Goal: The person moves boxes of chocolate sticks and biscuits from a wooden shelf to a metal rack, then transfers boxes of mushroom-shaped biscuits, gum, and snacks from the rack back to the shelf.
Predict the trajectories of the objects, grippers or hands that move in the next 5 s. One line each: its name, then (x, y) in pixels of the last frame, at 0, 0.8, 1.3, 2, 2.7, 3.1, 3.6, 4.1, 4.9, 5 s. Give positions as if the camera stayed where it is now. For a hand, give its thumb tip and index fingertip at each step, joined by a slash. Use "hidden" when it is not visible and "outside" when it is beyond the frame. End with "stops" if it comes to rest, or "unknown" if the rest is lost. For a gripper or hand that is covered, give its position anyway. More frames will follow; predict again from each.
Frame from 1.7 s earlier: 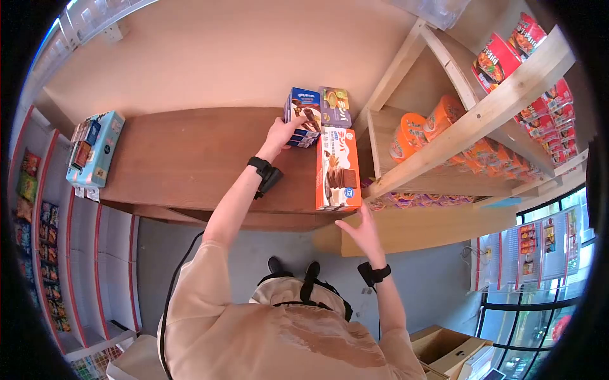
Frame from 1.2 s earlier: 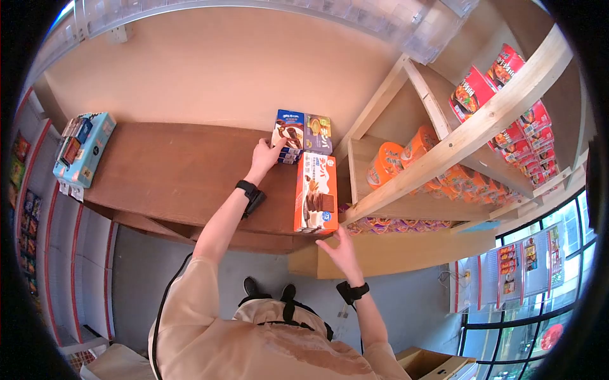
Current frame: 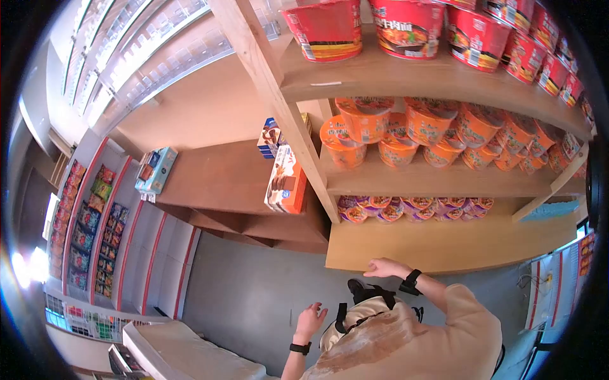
left hand: (326, 310)/(320, 306) (372, 369)/(367, 367) (429, 341)/(423, 340) (527, 294)/(523, 291) (565, 266)/(564, 263) (570, 268)/(568, 265) (572, 276)/(570, 274) unknown
right hand: (364, 276)/(369, 266) (431, 330)/(433, 321) (490, 318)/(488, 310) (554, 296)/(551, 295) unknown

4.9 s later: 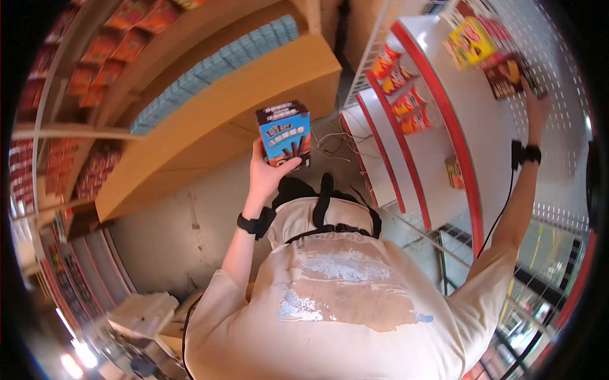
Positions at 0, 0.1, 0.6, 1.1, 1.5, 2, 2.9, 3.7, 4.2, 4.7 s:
stack of light blue chocolate stick boxes: (285, 136) (264, 150) (220, 191) (192, 224) (167, 256) (149, 287) (105, 273) (67, 223) (66, 204) (65, 203)
stack of dark brown biscuit boxes: (509, 76) (511, 78) (509, 82) (462, 107) (209, 148) (132, 210) (98, 232) (81, 219) (82, 219) (84, 223)
left hand: (297, 161)/(275, 140) (277, 170)/(255, 154) (235, 201)/(215, 194) (195, 235)/(185, 225) (168, 264)/(166, 259) (149, 291)/(149, 293) (104, 277)/(106, 276) (65, 227)/(65, 224) (63, 209)/(65, 205) (63, 210)/(65, 207)
right hand: (519, 82)/(537, 82) (520, 82)/(532, 82) (512, 86)/(521, 79) (488, 121)/(475, 103) (210, 140)/(212, 136) (125, 211)/(128, 207) (93, 236)/(96, 229) (77, 222)/(81, 213) (79, 221)/(83, 215) (81, 225)/(85, 218)

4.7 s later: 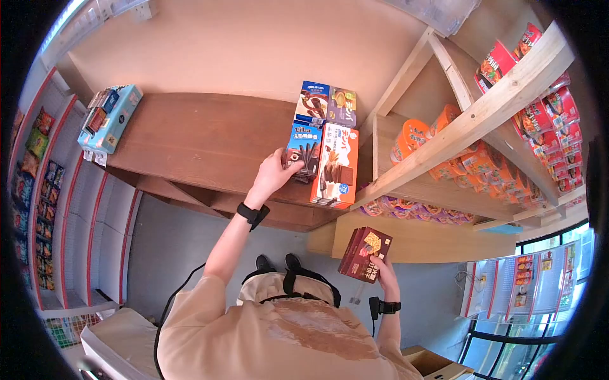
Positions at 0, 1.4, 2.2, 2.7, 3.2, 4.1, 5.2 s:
stack of dark brown biscuit boxes: (365, 255) (239, 219) (247, 134) (279, 108) (283, 99) stops
left hand: (298, 161)/(285, 154) (242, 247)/(218, 210) (239, 145)/(231, 134) (274, 108)/(264, 113) (274, 111)/(253, 108) (289, 298)/(284, 296) (373, 338)/(366, 334)
right hand: (372, 256)/(374, 247) (238, 227)/(252, 194) (329, 250)/(328, 234) (379, 241)/(377, 233) (377, 225)/(375, 216) (362, 262)/(361, 250) (428, 310)/(426, 307)

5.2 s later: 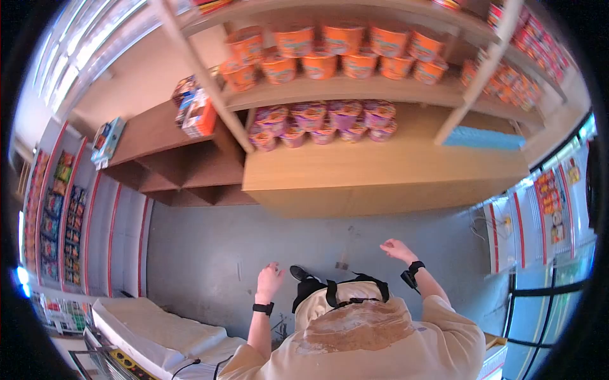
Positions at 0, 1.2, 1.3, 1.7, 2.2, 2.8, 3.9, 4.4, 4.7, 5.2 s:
stack of yellow and red mushroom biscuit boxes: (574, 174) (574, 174) (574, 174) (574, 174) (574, 174) (570, 177) (571, 178) (575, 177) (572, 173) (562, 170)
left hand: (284, 271)/(278, 265) (458, 203)/(453, 200) (468, 197)/(464, 192) (484, 198)/(480, 194) (519, 199)/(515, 196) (519, 199)/(514, 196) (523, 181)/(519, 180) (563, 178)/(564, 164) (569, 181)/(568, 162) (562, 179)/(559, 165)
right hand: (381, 246)/(384, 245) (494, 220)/(491, 222) (501, 214)/(498, 217) (530, 192)/(527, 194) (574, 171)/(577, 172) (570, 178)/(577, 176) (570, 179)/(577, 178) (576, 180)/(580, 175) (573, 177)/(576, 169) (576, 175)/(580, 175)

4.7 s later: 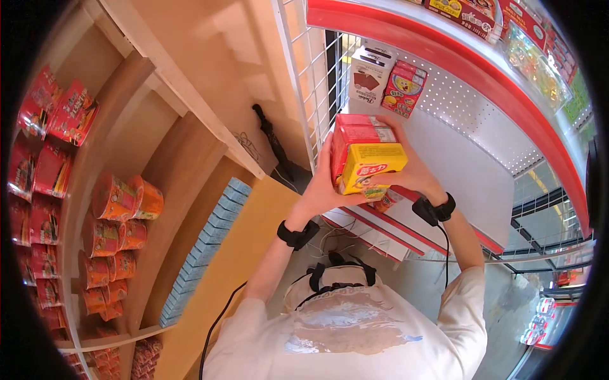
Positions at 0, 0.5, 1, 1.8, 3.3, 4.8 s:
stack of yellow and red mushroom biscuit boxes: (367, 157) (322, 186) (275, 256) (233, 313) outside outside
stack of pink SpongeBob snack boxes: (403, 88) (403, 88) (407, 90) (395, 118) outside outside
left hand: (363, 199)/(334, 134) (330, 224)/(305, 182) (293, 281)/(269, 259) (250, 328)/(225, 316) outside outside
right hand: (371, 183)/(379, 117) (402, 104)/(422, 77) (399, 95)/(419, 76) (407, 118)/(407, 100) outside outside

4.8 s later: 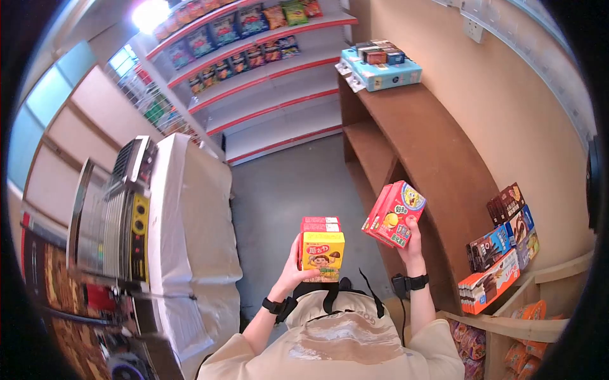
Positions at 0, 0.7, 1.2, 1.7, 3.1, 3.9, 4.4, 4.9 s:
stack of yellow and red mushroom biscuit boxes: (322, 250) (367, 150) (383, 157) (407, 169) (418, 173) (417, 173) (433, 176) (490, 183)
stack of pink SpongeBob snack boxes: (394, 214) (448, 189) (470, 222) (476, 208) (487, 220) (485, 213) (483, 216) (499, 209)
left hand: (320, 273)/(305, 235) (353, 156)/(365, 140) (367, 159)/(383, 147) (393, 174)/(404, 161) (405, 178)/(413, 162) (404, 179)/(412, 163) (423, 180)/(429, 164) (486, 175)/(480, 177)
right hand: (409, 218)/(399, 210) (457, 195)/(454, 194) (480, 228)/(477, 228) (452, 219)/(482, 207) (458, 219)/(467, 215) (468, 211)/(489, 210) (462, 226)/(488, 210) (487, 211)/(506, 203)

